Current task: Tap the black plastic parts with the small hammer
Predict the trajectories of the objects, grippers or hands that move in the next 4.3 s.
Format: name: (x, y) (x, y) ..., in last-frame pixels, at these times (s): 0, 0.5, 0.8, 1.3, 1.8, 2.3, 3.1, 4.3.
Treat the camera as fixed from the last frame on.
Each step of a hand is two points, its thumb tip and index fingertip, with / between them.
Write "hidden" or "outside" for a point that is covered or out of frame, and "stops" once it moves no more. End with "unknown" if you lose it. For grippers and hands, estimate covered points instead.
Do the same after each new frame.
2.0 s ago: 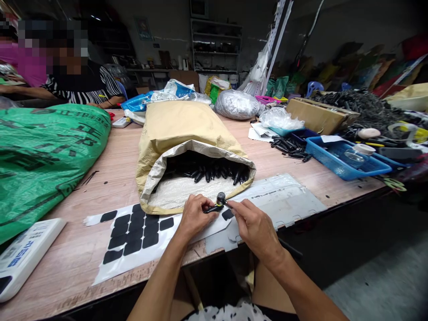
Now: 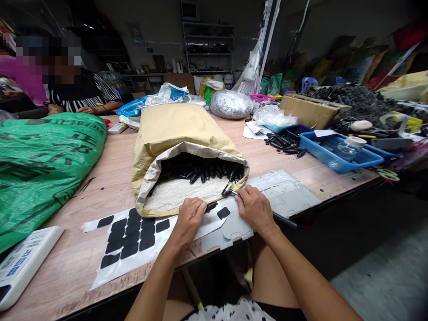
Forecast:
small hammer with black handle: (258, 207) (258, 207) (257, 207) (258, 206) (259, 207) (259, 207) (255, 212) (246, 227)
black plastic part: hidden hidden hidden hidden (196, 192) (198, 192) (207, 210) (205, 211)
right hand: (238, 196)/(239, 197) (239, 196)/(239, 196) (239, 196)/(239, 197) (239, 197)/(239, 196) (239, 197)/(239, 196) (239, 197)/(239, 196) (239, 196)/(232, 190) (233, 212)/(219, 201)

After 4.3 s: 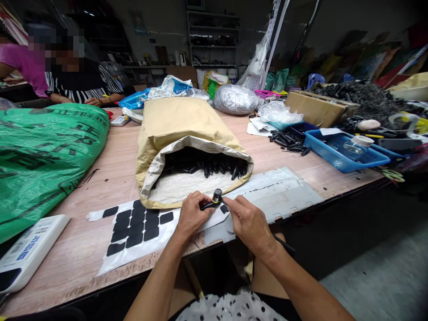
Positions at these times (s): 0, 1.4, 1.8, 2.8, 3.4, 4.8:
small hammer with black handle: (250, 221) (260, 205) stops
left hand: (211, 208)/(212, 204) (209, 198)/(211, 207) (209, 198)/(210, 208) (208, 197)/(208, 212) (209, 198)/(209, 208) (210, 203)/(211, 199)
right hand: (237, 206)/(224, 196) (243, 194)/(237, 188) (216, 206)/(219, 201) (241, 195)/(240, 189) (243, 195)/(242, 192) (234, 194)/(236, 189)

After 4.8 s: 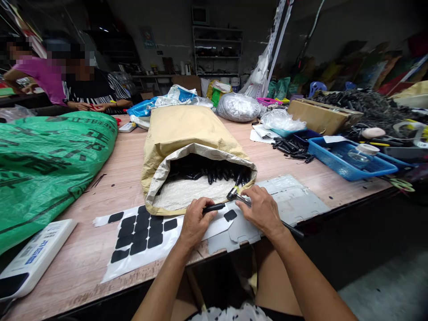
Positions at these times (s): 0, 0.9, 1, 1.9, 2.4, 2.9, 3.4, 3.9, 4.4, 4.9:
small hammer with black handle: (264, 213) (264, 212) (264, 212) (265, 212) (266, 212) (254, 226) (259, 225) (272, 211) stops
black plastic part: hidden hidden hidden (209, 193) (218, 212) stops
left hand: (214, 211)/(215, 206) (237, 288)/(242, 278) (244, 294)/(247, 288) (210, 197)/(208, 195) (219, 215)/(218, 211) (217, 216)/(217, 212) (216, 216)/(217, 212) (218, 214)/(217, 213) (218, 214)/(218, 213) (215, 215)/(217, 213)
right hand: (238, 201)/(240, 196) (242, 199)/(244, 200) (242, 199)/(244, 200) (242, 199)/(245, 200) (246, 197)/(245, 198) (234, 209)/(226, 200) (239, 210)/(231, 200) (251, 198)/(244, 193) (227, 214)/(226, 209) (225, 214)/(226, 215)

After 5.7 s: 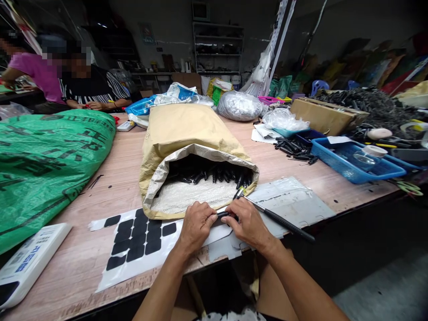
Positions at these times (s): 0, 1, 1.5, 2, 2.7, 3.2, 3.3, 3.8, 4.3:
small hammer with black handle: (274, 216) (272, 216) (273, 215) (272, 216) (273, 215) (272, 216) (273, 216) (250, 218) (251, 216)
black plastic part: (222, 215) (219, 216) (241, 293) hidden hidden hidden hidden hidden hidden
left hand: (217, 214)/(218, 220) (215, 215)/(216, 220) (238, 296)/(237, 292) (248, 304)/(249, 306) (183, 183)/(179, 183) (213, 204)/(212, 201) stops
right hand: (225, 217)/(227, 217) (252, 206)/(250, 201) (253, 206)/(251, 201) (254, 207)/(251, 201) (253, 206)/(251, 200) (253, 205)/(251, 199) (254, 204)/(251, 199) (235, 202)/(228, 196) (236, 204)/(226, 194)

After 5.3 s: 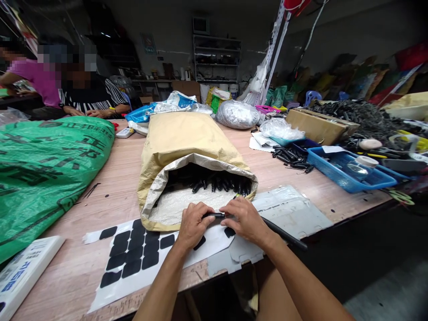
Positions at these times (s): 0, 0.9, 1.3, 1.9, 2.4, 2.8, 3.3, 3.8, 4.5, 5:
small hammer with black handle: (269, 224) (266, 223) (267, 224) (269, 225) (269, 224) (270, 225) (269, 225) (252, 232) (243, 239) (264, 226)
black plastic part: (215, 215) (212, 215) (211, 216) (240, 308) hidden hidden hidden hidden hidden hidden
left hand: (213, 216)/(215, 216) (211, 218)/(212, 213) (209, 219)/(212, 214) (237, 312)/(236, 304) unknown
right hand: (223, 221)/(220, 212) (243, 213)/(240, 203) (244, 213)/(242, 205) (244, 213)/(242, 205) (245, 213)/(242, 205) (245, 212)/(242, 205) (246, 212)/(242, 205) (234, 215)/(225, 206) (226, 216)/(216, 205) (247, 208)/(239, 200)

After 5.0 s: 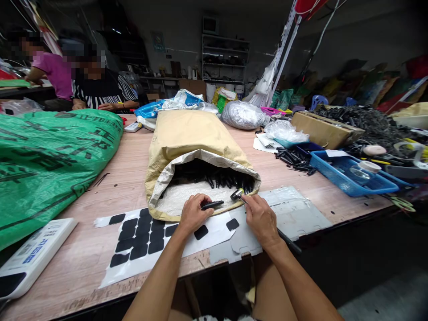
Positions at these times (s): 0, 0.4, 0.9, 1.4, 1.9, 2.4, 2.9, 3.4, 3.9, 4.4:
black plastic part: (212, 205) (213, 205) (213, 202) (210, 200) (213, 204) (215, 211) (217, 209) (228, 232) hidden hidden
left hand: (210, 209)/(211, 204) (212, 209)/(213, 204) (215, 205)/(215, 200) (218, 200)/(213, 198) (220, 206)/(217, 204) (220, 213)/(221, 211) (221, 211)/(221, 210) (231, 244)/(234, 238) unknown
right hand: (249, 204)/(242, 197) (248, 206)/(243, 199) (247, 207)/(243, 199) (247, 207)/(243, 199) (244, 206)/(242, 197) (222, 211)/(225, 211) (226, 202)/(226, 209) (248, 206)/(247, 204) stops

